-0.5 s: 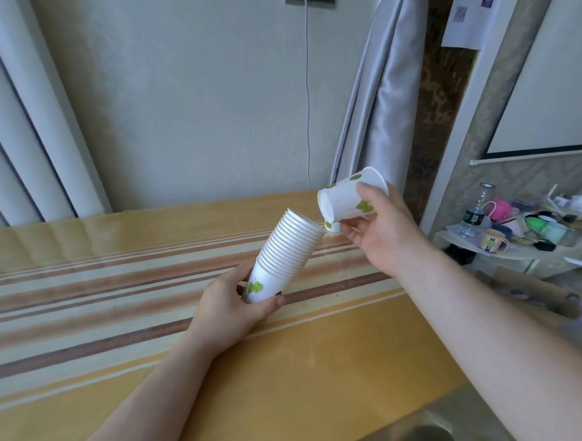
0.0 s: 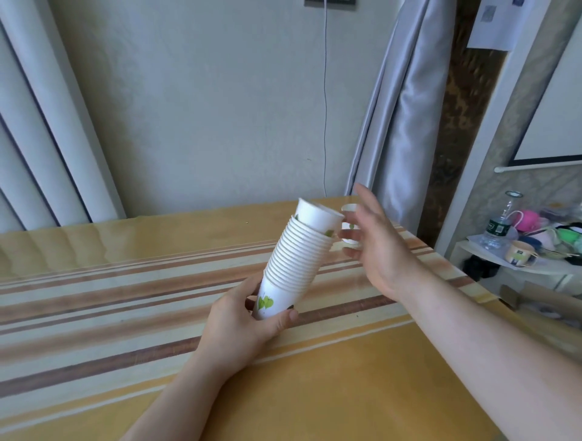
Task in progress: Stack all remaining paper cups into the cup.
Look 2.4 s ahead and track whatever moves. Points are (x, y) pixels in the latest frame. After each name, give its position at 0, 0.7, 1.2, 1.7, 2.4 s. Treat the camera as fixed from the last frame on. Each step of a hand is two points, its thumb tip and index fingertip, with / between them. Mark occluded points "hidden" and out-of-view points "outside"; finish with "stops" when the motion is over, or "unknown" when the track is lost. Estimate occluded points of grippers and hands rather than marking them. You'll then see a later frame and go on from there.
stack of white paper cups: (293, 268) (288, 257) (288, 261) (277, 254) (237, 238)
white paper cup with green leaf print: (350, 225) (339, 210) (318, 199) hidden hidden
left hand: (295, 313)/(282, 287) (291, 306)/(278, 279) (292, 309)/(278, 278) (282, 310)/(273, 281) (235, 306)/(234, 291)
right hand: (348, 208)/(350, 185) (343, 193)/(356, 199) (311, 196)/(341, 165) (266, 306)/(272, 263) (227, 286)/(240, 274)

